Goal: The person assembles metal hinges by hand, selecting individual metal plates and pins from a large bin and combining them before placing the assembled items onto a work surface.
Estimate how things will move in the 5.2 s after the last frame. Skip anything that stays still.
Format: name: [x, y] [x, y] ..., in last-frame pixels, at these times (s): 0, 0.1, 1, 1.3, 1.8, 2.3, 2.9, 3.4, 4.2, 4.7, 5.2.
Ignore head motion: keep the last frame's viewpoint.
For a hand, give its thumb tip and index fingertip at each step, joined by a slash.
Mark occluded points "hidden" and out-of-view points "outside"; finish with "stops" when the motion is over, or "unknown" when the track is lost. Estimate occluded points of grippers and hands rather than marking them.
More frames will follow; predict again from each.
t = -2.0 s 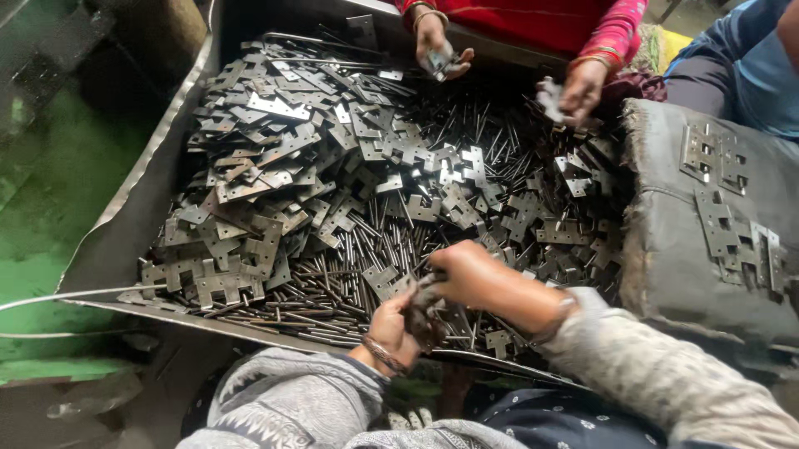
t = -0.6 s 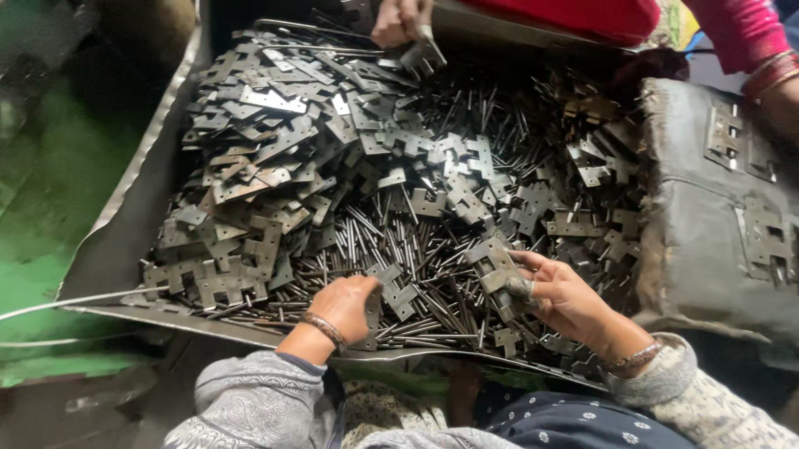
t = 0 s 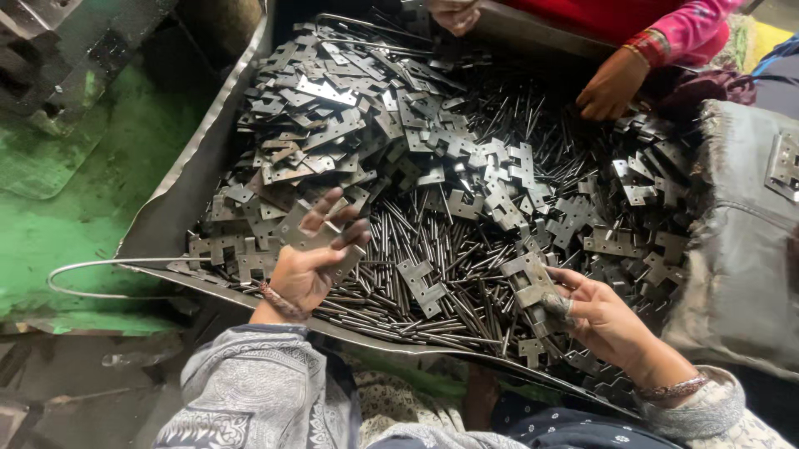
steel hinge with pin: [529, 279] [536, 288] [796, 275] stops
notched steel hinge plate: [318, 233] [339, 223] [371, 256] [391, 274] [469, 306] [559, 265] outside outside hidden hidden hidden
notched steel hinge plate: hidden hidden hidden hidden hidden hidden [397, 244] [388, 295] [395, 256] [482, 285] [594, 256]
notched steel hinge plate: hidden hidden hidden hidden hidden hidden hidden [537, 240] [565, 250] [487, 291] [594, 256]
left hand: [338, 249]/[336, 201] [352, 248]/[360, 222] [385, 248]/[390, 242] [402, 262]/[415, 260] [446, 260]/[474, 266] [470, 242]/[462, 205] [417, 248]/[419, 244] [372, 290]/[371, 293] [401, 242]/[411, 237] [458, 246]/[480, 259] [344, 214]/[340, 218]
right hand: [558, 300]/[543, 268] [550, 300]/[536, 266] [607, 274]/[615, 248] [566, 281]/[538, 247] [468, 325]/[463, 283] [573, 287]/[557, 266] outside [555, 272]/[518, 241] [557, 238]/[542, 217] [479, 298]/[466, 260] [600, 271]/[584, 255]

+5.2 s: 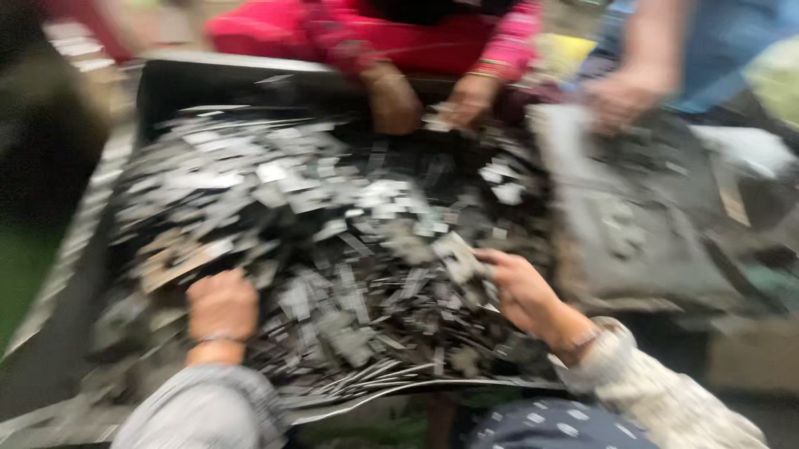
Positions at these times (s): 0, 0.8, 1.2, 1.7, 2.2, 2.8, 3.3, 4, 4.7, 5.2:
notched steel hinge plate: [458, 258] [644, 229] [644, 229] [644, 229] [644, 229] hidden hidden hidden hidden hidden
notched steel hinge plate: [458, 258] [644, 229] [644, 229] [644, 229] [644, 229] hidden hidden hidden hidden hidden
notched steel hinge plate: hidden [254, 291] [321, 355] [300, 307] [316, 318] [395, 305] [399, 321] [319, 345] [337, 314] hidden
notched steel hinge plate: [343, 334] [343, 334] [340, 328] [380, 301] [424, 270] [391, 310] [395, 328] [427, 305] [393, 269] [406, 305]
left hand: [243, 289]/[240, 294] [301, 303]/[303, 303] [312, 373]/[308, 357] [292, 325]/[290, 314] [313, 296]/[328, 291] [315, 296]/[335, 292] [364, 306]/[368, 292] [247, 324]/[224, 304] [291, 279]/[326, 268] [372, 334]/[335, 296]
right hand: [479, 267]/[465, 256] [483, 255]/[463, 229] [377, 349]/[338, 348] [373, 344]/[360, 344] [436, 259]/[420, 230] [417, 300]/[390, 284] [414, 361]/[381, 327] [447, 317]/[429, 283] [413, 282]/[405, 242] [435, 304]/[417, 286]

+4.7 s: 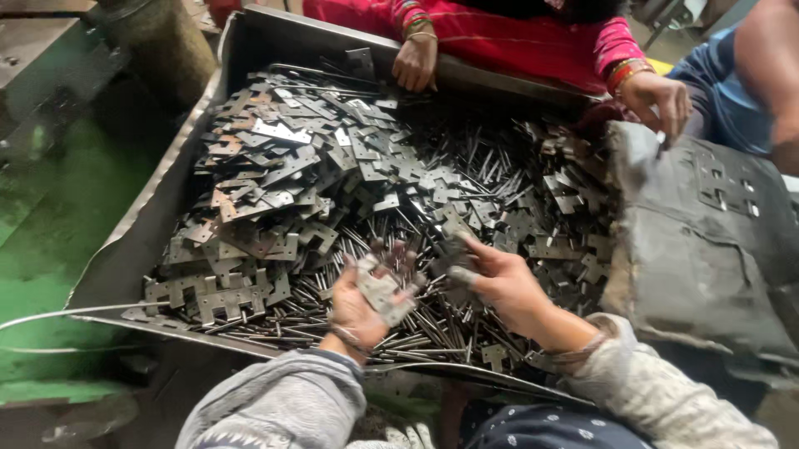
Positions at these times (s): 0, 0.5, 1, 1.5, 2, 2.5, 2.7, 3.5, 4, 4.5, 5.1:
U-shaped metal rod: [56, 324] [56, 324] [56, 324] [56, 324] [56, 324] [56, 324] [56, 324] [56, 324] [56, 324] [80, 303] [305, 298]
notched steel hinge plate: [452, 256] [459, 293] [711, 249] [710, 268] hidden hidden hidden hidden hidden hidden hidden
notched steel hinge plate: hidden hidden [365, 311] [349, 286] [366, 234] [263, 131] [207, 117] hidden hidden hidden hidden
left hand: [348, 246]/[381, 243] [408, 316]/[380, 273] [364, 309]/[370, 300] [296, 249]/[348, 237] [232, 290]/[194, 270] [210, 276]/[184, 272] [211, 282]/[184, 275] [191, 295]/[166, 277] [148, 279]/[109, 251] [26, 298]/[47, 299] [383, 392]/[398, 390]
right hand: [461, 274]/[459, 234] [478, 300]/[461, 280] [702, 277]/[709, 242] [456, 317]/[436, 261] [386, 240]/[370, 214] [268, 122]/[259, 114] [201, 99]/[197, 102] [359, 246]/[348, 229] [486, 269]/[475, 247] [488, 283]/[467, 254] [377, 267]/[339, 298]

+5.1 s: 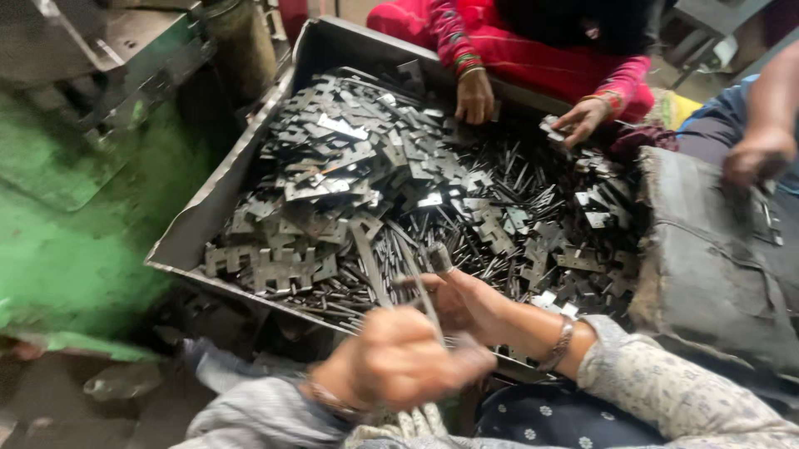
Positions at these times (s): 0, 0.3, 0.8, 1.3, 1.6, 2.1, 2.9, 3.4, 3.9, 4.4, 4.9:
U-shaped metal rod: [399, 281] [424, 263] [396, 283] [407, 276] [423, 252] [491, 232] [444, 258] [425, 272] [411, 271] [483, 253] [426, 305]
left hand: [461, 365]/[478, 362] [491, 391]/[515, 392] [258, 263]/[247, 245] [267, 282]/[246, 269] [264, 285]/[241, 276] [257, 285]/[232, 276] [260, 283]/[237, 273] [257, 285]/[242, 279] [253, 281]/[241, 272] [253, 276]/[245, 265] [260, 276]/[239, 263]
right hand: [439, 268]/[395, 295] [432, 295]/[416, 249] [433, 317]/[411, 246] [441, 274]/[408, 257] [449, 267]/[436, 243] [495, 234]/[484, 208] [450, 264]/[451, 249] [446, 284]/[419, 239] [444, 267]/[407, 249] [512, 261]/[474, 229] [448, 304]/[403, 277]

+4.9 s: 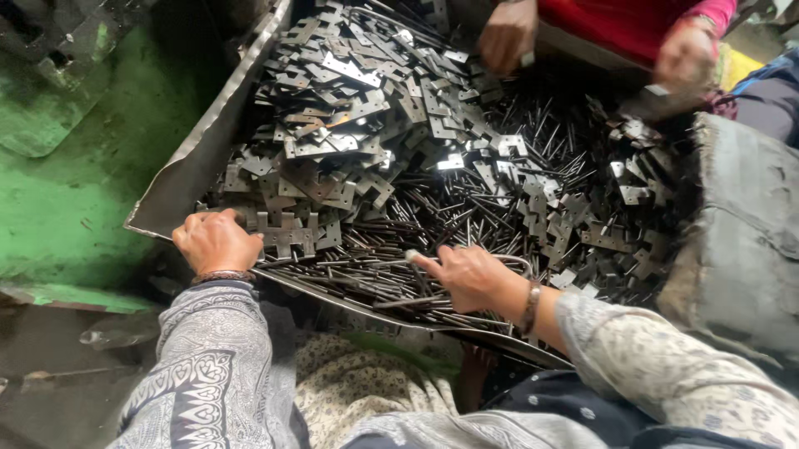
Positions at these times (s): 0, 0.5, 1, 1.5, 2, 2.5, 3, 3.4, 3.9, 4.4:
U-shaped metal rod: [437, 281] [481, 234] [496, 220] [498, 295] [461, 121] [367, 72] [377, 130] [428, 242] [388, 89] [329, 125]
left hand: [258, 237]/[235, 221] [244, 230]/[238, 222] [248, 236]/[242, 218] [250, 236]/[236, 212] [252, 230]/[235, 213] [260, 237]/[244, 207] [260, 205]/[228, 182] [260, 198]/[230, 175] [262, 194]/[225, 175] [261, 185]/[214, 161]
right hand: [461, 281]/[413, 247] [539, 251]/[504, 204] [519, 247]/[516, 204] [536, 327]/[511, 271] [475, 180]/[465, 168] [377, 89]/[388, 63] [410, 173]/[405, 127] [475, 269]/[448, 225] [425, 145]/[423, 65] [371, 164]/[364, 117]

